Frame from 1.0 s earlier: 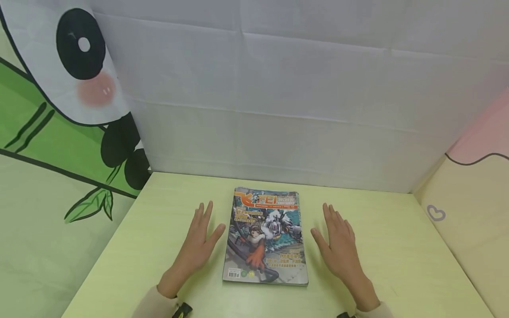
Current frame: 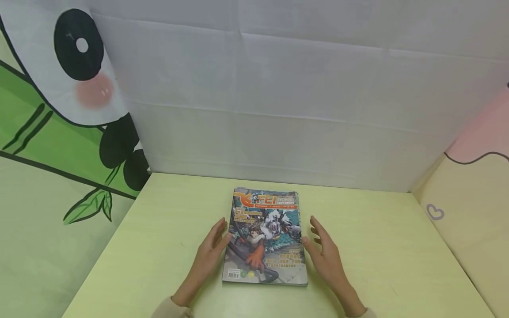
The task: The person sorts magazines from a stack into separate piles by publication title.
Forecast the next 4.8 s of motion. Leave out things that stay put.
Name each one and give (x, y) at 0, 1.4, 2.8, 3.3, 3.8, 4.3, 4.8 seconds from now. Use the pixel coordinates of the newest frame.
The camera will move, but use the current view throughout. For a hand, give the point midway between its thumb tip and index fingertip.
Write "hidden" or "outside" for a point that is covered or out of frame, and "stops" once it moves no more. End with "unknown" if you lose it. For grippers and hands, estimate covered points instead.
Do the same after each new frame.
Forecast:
FEI magazine with orange title: (265, 234) (266, 235) (270, 235) (271, 235) (272, 234) (286, 230) (287, 229)
left hand: (221, 225) (226, 233) (230, 235) (231, 236) (232, 236) (246, 231) (247, 231)
right hand: (300, 225) (289, 239) (296, 237) (295, 237) (298, 235) (313, 229) (313, 230)

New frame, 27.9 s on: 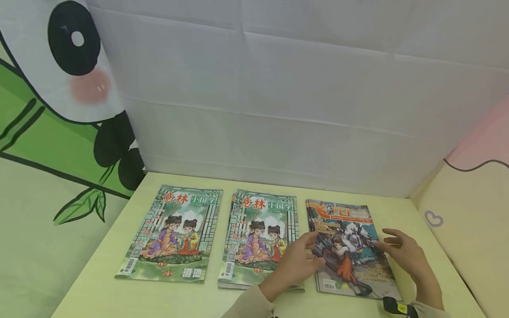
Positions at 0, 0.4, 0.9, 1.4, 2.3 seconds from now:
left hand: (315, 246) (291, 231) (247, 216) (220, 211) (222, 224)
right hand: (371, 234) (365, 226) (347, 220) (324, 218) (295, 229)

